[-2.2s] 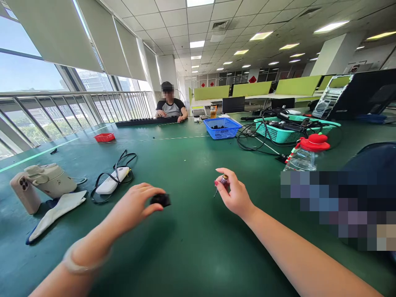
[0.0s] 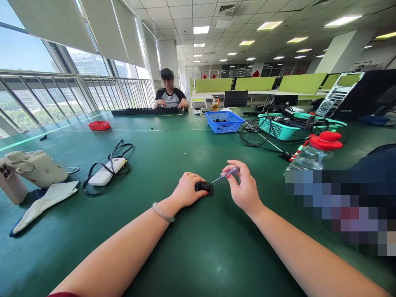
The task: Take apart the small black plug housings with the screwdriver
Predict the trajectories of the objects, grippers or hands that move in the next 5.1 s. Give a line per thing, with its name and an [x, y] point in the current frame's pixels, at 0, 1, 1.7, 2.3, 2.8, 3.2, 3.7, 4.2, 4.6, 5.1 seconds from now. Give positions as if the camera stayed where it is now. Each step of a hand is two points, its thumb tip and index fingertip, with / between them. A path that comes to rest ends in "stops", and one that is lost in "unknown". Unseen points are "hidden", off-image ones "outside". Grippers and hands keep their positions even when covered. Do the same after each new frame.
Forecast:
small black plug insert with metal contacts: hidden hidden hidden hidden hidden hidden hidden [206, 185] [208, 192] [203, 200]
right hand: [229, 173]/[228, 163] [230, 165]/[234, 159] [230, 165]/[232, 165] [233, 166]/[237, 160] [228, 173]/[228, 162] [231, 164]/[235, 162] [229, 169]/[233, 166] [231, 169]/[235, 164] [232, 166]/[237, 160] [228, 176]/[229, 167]

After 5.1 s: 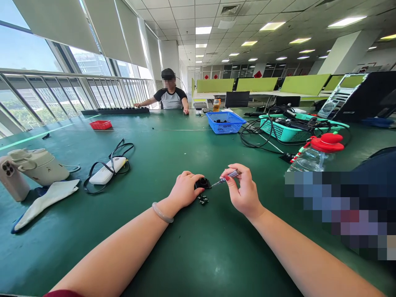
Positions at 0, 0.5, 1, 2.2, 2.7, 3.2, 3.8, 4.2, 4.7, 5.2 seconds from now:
small screwdriver with translucent purple handle: [226, 178] [220, 181] [214, 184] [230, 171] [226, 175] [227, 176] [224, 176] stops
small black plug housing: [202, 183] [204, 185] [204, 184] [204, 184] [183, 195] [160, 208] [87, 206] stops
left hand: [202, 189]/[205, 179] [204, 192]/[205, 180] [204, 191]/[204, 183] [198, 178]/[200, 175] [213, 202]/[216, 197] [159, 210]/[166, 204] [76, 214]/[87, 202] [68, 212]/[84, 204] [66, 215]/[72, 210] [78, 198]/[84, 193]
right hand: [228, 177]/[228, 168] [220, 181]/[213, 170] [217, 184]/[208, 177] [232, 173]/[235, 161] [228, 177]/[228, 166] [227, 177]/[225, 165] [225, 178]/[221, 166] stops

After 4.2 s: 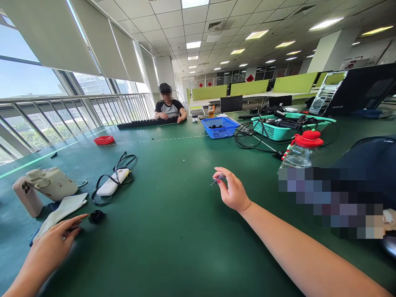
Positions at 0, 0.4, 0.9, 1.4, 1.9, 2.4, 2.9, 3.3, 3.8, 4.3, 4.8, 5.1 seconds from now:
small black plug housing: [97, 217] [97, 217] [97, 217] [99, 216] [99, 217] [97, 218] [95, 219] [94, 216] [92, 221] [189, 189] [205, 194] [205, 194]
left hand: [80, 223]/[93, 215] [78, 226]/[82, 222] [88, 209]/[93, 205] [96, 205]/[94, 206] [96, 209]/[94, 209] unknown
right hand: [219, 179]/[214, 169] [218, 181]/[212, 171] [218, 181]/[212, 171] [218, 181]/[212, 171] [218, 181]/[211, 171] [217, 181]/[211, 171] [217, 182]/[211, 171] [217, 182]/[211, 172] [216, 182]/[211, 172] [215, 181]/[214, 167] [222, 173]/[226, 161] [221, 176]/[223, 165]

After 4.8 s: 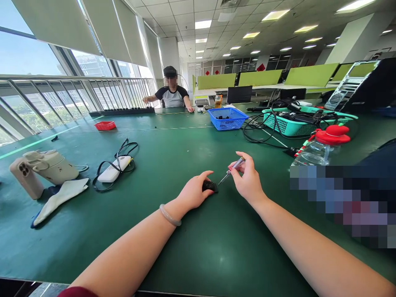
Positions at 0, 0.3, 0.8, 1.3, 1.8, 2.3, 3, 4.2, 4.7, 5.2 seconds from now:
small screwdriver with translucent purple handle: [231, 170] [230, 169] [228, 169] [231, 170] [225, 172] [227, 170] [228, 170] [221, 181] [224, 178] [228, 175]
left hand: [211, 192]/[213, 173] [211, 193]/[212, 174] [211, 193]/[211, 184] [212, 193]/[212, 184] [212, 194]/[212, 184] [213, 194]/[212, 183] [213, 193]/[213, 184] [209, 187]/[209, 181] stops
right hand: [231, 166]/[236, 154] [231, 169]/[235, 157] [228, 168]/[231, 158] [231, 162]/[239, 158] [223, 170]/[229, 164] [227, 168]/[232, 163] [227, 164]/[234, 160] [222, 182]/[218, 178] [202, 210]/[197, 217] [217, 191]/[206, 197]

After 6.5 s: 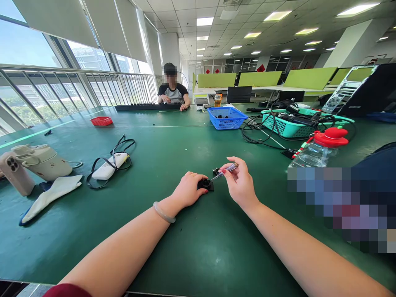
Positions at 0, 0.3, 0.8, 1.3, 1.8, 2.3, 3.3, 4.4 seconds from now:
small screwdriver with translucent purple handle: [225, 171] [228, 171] [219, 181] [220, 176] [219, 175] [233, 166] [234, 171] [235, 169]
small black plug housing: [205, 185] [206, 185] [207, 185] [207, 185] [209, 182] [204, 185] [211, 187] [93, 202]
left hand: [206, 191]/[208, 180] [207, 191]/[208, 179] [207, 192]/[208, 183] [207, 193]/[208, 182] [205, 186]/[211, 177] [194, 180]/[196, 177] [216, 192]/[216, 181] [93, 197]/[100, 196]
right hand: [224, 169]/[227, 160] [228, 169]/[230, 159] [217, 183]/[213, 173] [220, 177]/[218, 169] [218, 176]/[216, 170] [234, 163]/[237, 158] [235, 165]/[239, 159] [238, 162]/[241, 157]

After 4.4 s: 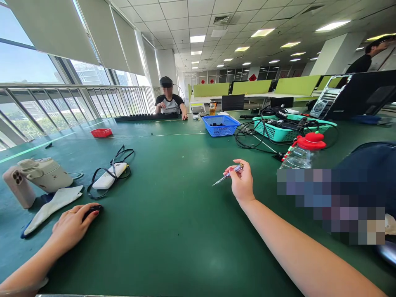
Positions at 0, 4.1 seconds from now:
small black plug housing: [94, 212] [84, 212]
left hand: [95, 207]/[100, 205] [86, 210]/[90, 202]

